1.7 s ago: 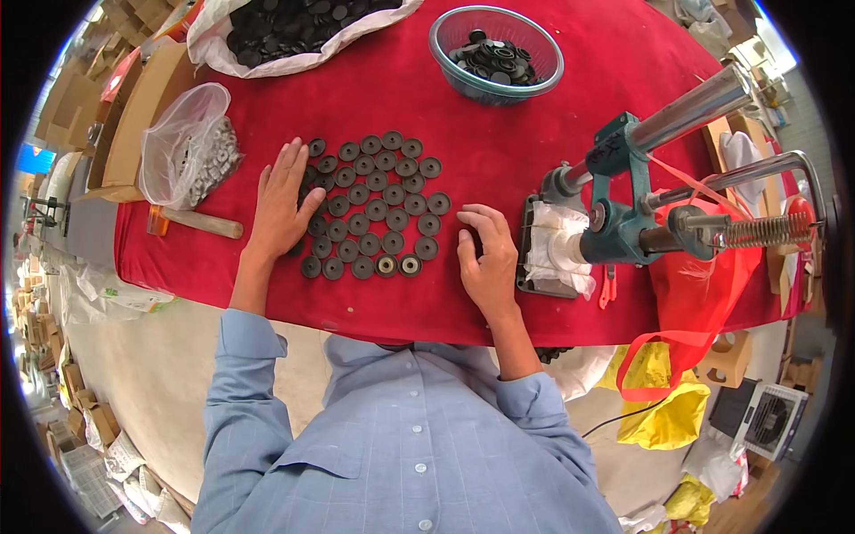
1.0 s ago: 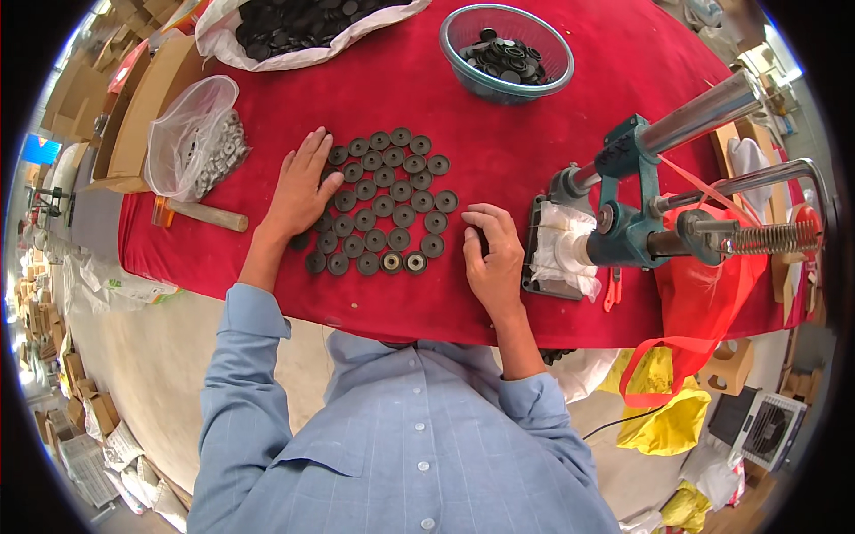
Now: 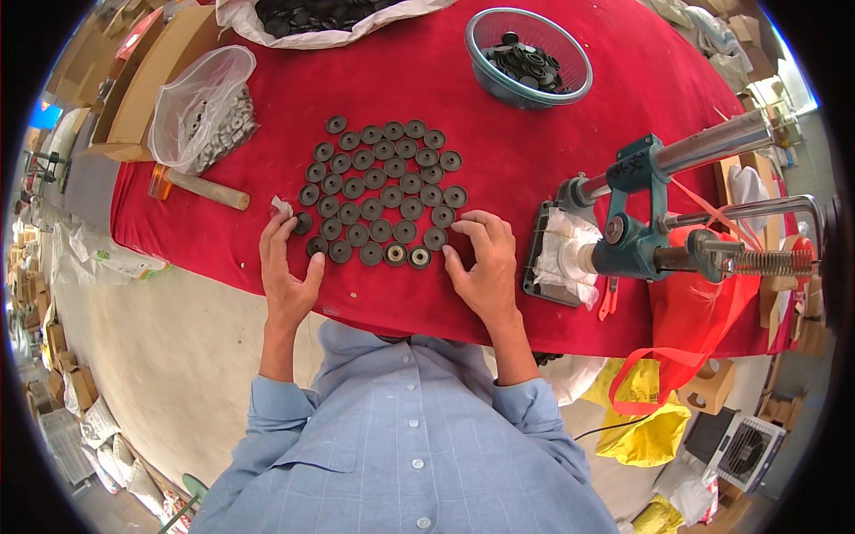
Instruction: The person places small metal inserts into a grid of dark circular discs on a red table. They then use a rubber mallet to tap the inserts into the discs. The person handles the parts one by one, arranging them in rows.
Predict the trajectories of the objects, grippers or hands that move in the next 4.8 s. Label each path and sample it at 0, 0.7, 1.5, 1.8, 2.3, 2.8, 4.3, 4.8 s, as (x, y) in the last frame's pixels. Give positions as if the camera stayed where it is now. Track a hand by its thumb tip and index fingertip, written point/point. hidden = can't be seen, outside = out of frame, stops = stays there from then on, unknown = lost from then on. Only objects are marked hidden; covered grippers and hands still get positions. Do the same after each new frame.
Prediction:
left hand: (313, 256)/(294, 218) (314, 257)/(299, 227) (314, 269)/(305, 240) (316, 274)/(306, 244) (315, 280)/(306, 250) (318, 281)/(308, 249) (212, 111)/(216, 108) (202, 106)/(196, 108)
right hand: (449, 249)/(458, 224) (459, 211)/(457, 194) (484, 239)/(469, 218) (465, 247)/(448, 222) (476, 253)/(460, 228) (482, 265)/(468, 243) (474, 246)/(466, 237) (466, 244)/(461, 236)

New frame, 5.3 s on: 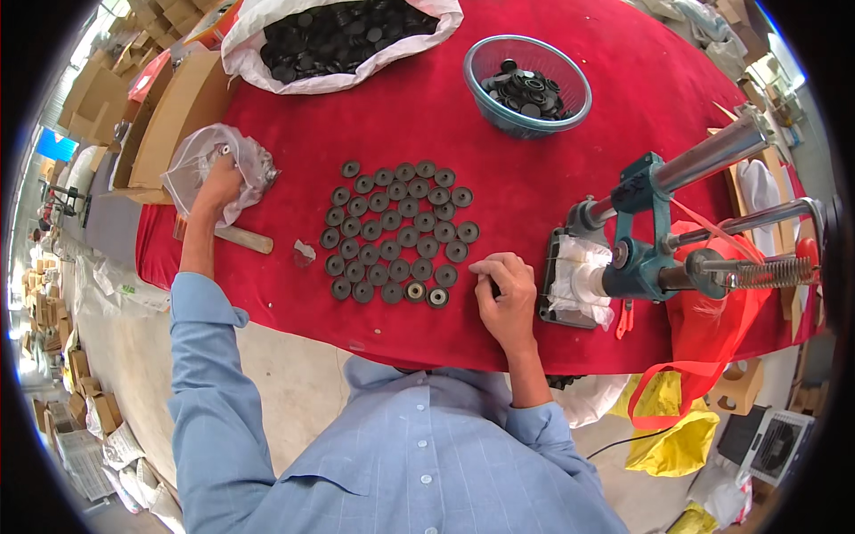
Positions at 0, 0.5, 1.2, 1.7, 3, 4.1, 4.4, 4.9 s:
handful of metal inserts: hidden hidden hidden hidden (211, 157) (423, 339) (427, 341) (403, 342)
small round metal insert: hidden hidden hidden hidden hidden hidden (453, 328) (497, 262)
left hand: (247, 163)/(250, 158) (246, 158)/(234, 139) (245, 158)/(231, 134) (252, 155)/(239, 140) (199, 138)/(207, 132) (425, 303)/(440, 324) (426, 308)/(445, 323) (405, 309)/(421, 330)
right hand: (484, 275)/(477, 270) (487, 276)/(480, 270) (484, 276)/(477, 269) (488, 276)/(481, 268) (496, 276)/(489, 268) (448, 330)/(444, 321) (450, 333)/(451, 320) (499, 271)/(501, 259)

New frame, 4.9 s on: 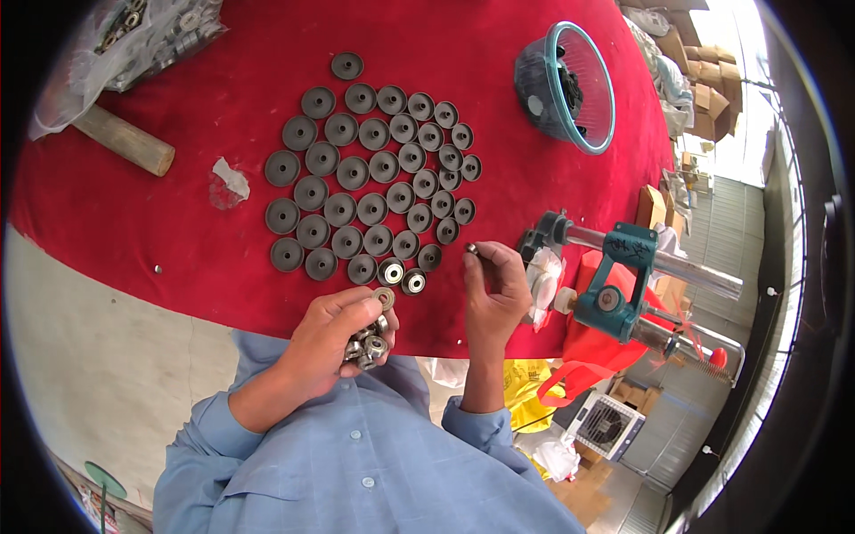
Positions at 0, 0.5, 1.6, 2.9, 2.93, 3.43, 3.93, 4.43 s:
handful of metal inserts: (369, 339) (368, 345) (364, 346) (346, 320) (347, 320) (345, 313) (351, 321) (322, 340)
small round metal insert: (472, 248) (451, 231) stops
small round metal insert: hidden hidden (392, 315) (427, 253) stops
small round metal insert: hidden hidden hidden hidden hidden hidden (382, 305) (417, 244)
left hand: (375, 297)/(388, 323) (376, 306)/(391, 334) (379, 304)/(389, 326) (344, 266)/(366, 287) (344, 266)/(365, 287) (336, 262)/(360, 280) (342, 271)/(364, 281) (317, 292)/(335, 302)
right hand: (468, 257)/(477, 247) (455, 248)/(455, 230) (393, 322)/(388, 299) (426, 270)/(428, 251) (426, 271)/(427, 251) (433, 281)/(435, 255) (380, 311)/(397, 283) (415, 250)/(424, 238)

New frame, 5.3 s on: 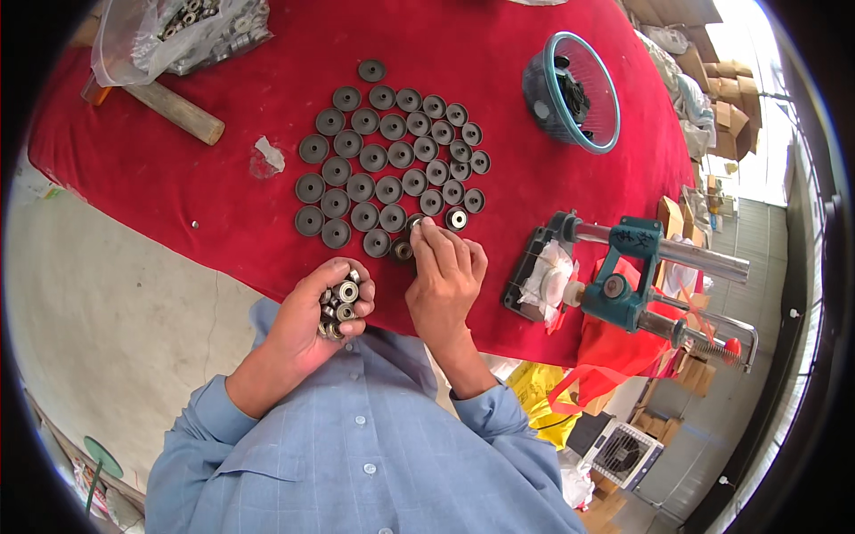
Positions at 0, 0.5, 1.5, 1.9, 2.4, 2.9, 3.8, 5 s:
handful of metal inserts: (339, 306) (336, 301) (317, 298) (317, 295) (315, 298) (321, 298) (320, 297) (299, 296)
small round metal insert: hidden (356, 275) (380, 242) stops
small round metal insert: hidden hidden hidden hidden (335, 282) (400, 228) (392, 218) hidden
left hand: (340, 261)/(356, 273) (335, 256)/(361, 253) (308, 259)/(328, 262) (307, 257)/(329, 259) (305, 259)/(327, 261) (311, 261)/(335, 262) (311, 259)/(333, 259) (287, 259)/(309, 258)
right hand: (426, 254)/(417, 227) (356, 312)/(359, 280) (385, 276)/(379, 243) (385, 273)/(380, 238) (346, 297)/(345, 280) (400, 238)/(410, 221) (406, 249)/(398, 215) (373, 227)/(367, 212)

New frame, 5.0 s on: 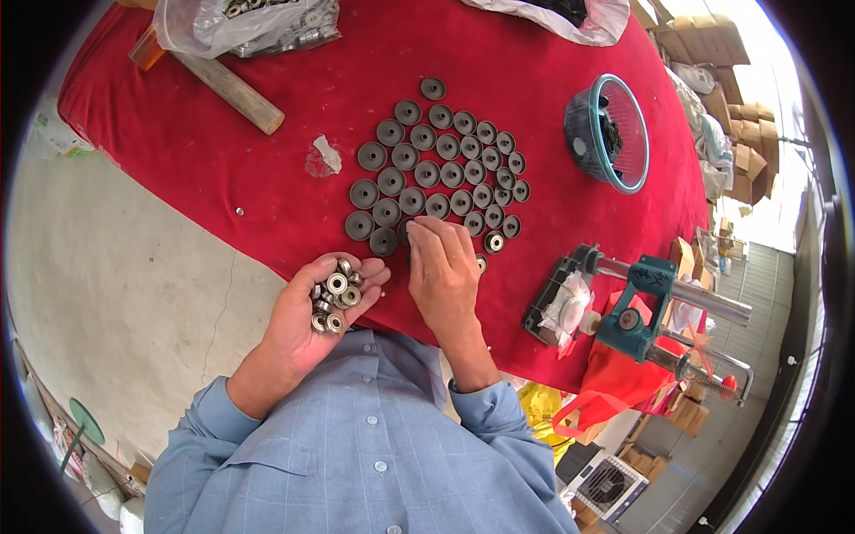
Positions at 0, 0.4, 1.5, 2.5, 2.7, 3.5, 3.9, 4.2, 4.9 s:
handful of metal inserts: (335, 296) (335, 297) (324, 303) (319, 294) (317, 298) (312, 291) (310, 291) (310, 291) (325, 300)
small round metal insert: hidden hidden hidden hidden (328, 265) (358, 224) stops
left hand: (328, 259)/(350, 261) (329, 259)/(348, 264) (315, 266)/(337, 267) (312, 256)/(334, 259) (308, 255)/(332, 257) (302, 253)/(325, 251) (302, 252)/(325, 252) (303, 251)/(326, 250) (322, 258)/(353, 251)
right hand: (414, 240)/(411, 225) (419, 264)/(413, 235) (392, 259)/(405, 244) (388, 277)/(391, 238) (351, 294)/(343, 265) (362, 245)/(360, 223) (364, 264)/(361, 231) (365, 266)/(361, 230) (375, 266)/(371, 246)

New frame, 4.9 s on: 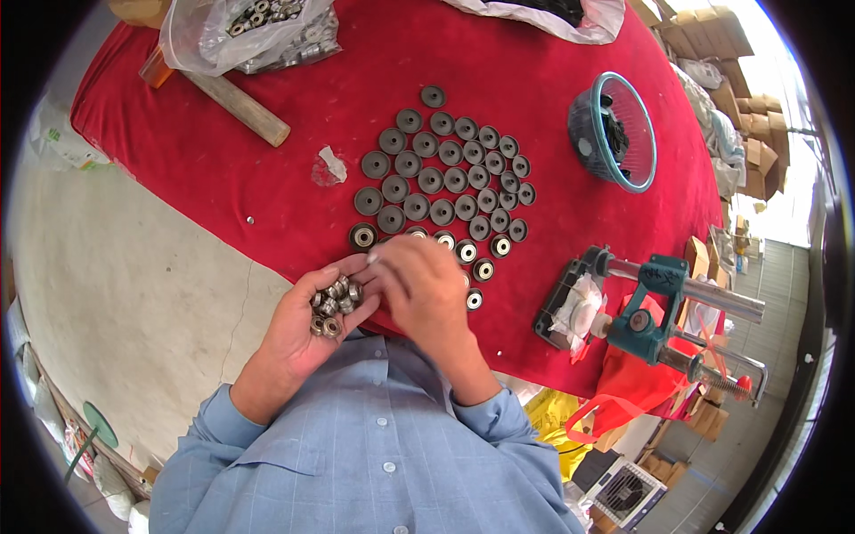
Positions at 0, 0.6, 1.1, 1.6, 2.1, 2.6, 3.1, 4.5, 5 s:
small round metal insert: (374, 256) (390, 222) stops
small round metal insert: hidden hidden hidden (337, 277) (425, 206) (419, 208) stops
left hand: (330, 265)/(361, 258) (325, 265)/(356, 265) (324, 261)/(357, 254) (320, 262)/(351, 251) (324, 263)/(356, 259) (328, 265)/(356, 263) (326, 264)/(352, 263) stops
right hand: (382, 272)/(376, 253) (395, 254)/(391, 222) (398, 260)/(398, 232) (354, 307)/(338, 282) (427, 220)/(429, 202) (429, 233)/(420, 205) (424, 250)/(416, 214) (448, 230)/(457, 219) (438, 243)/(441, 218)

